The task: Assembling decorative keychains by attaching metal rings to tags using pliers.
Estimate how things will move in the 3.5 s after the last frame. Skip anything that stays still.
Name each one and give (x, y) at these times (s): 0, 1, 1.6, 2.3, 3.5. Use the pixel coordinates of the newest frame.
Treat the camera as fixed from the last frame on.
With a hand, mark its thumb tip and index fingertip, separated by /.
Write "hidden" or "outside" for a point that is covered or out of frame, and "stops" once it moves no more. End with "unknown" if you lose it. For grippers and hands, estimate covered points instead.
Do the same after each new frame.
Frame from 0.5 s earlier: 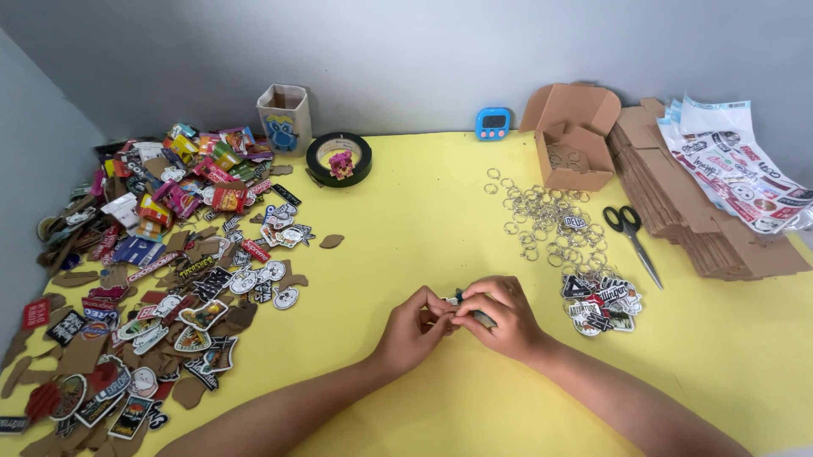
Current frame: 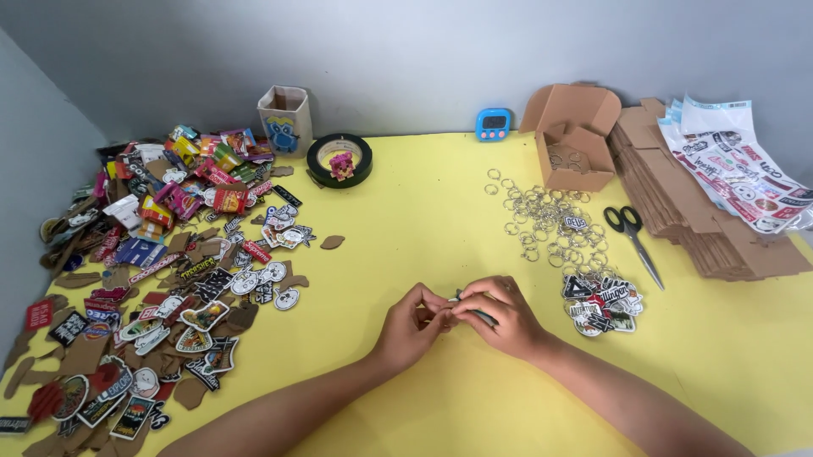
left hand: (450, 312)/(444, 312) (453, 317)/(447, 321) (433, 294)/(430, 288) (441, 302)/(452, 282) (447, 308)/(442, 307)

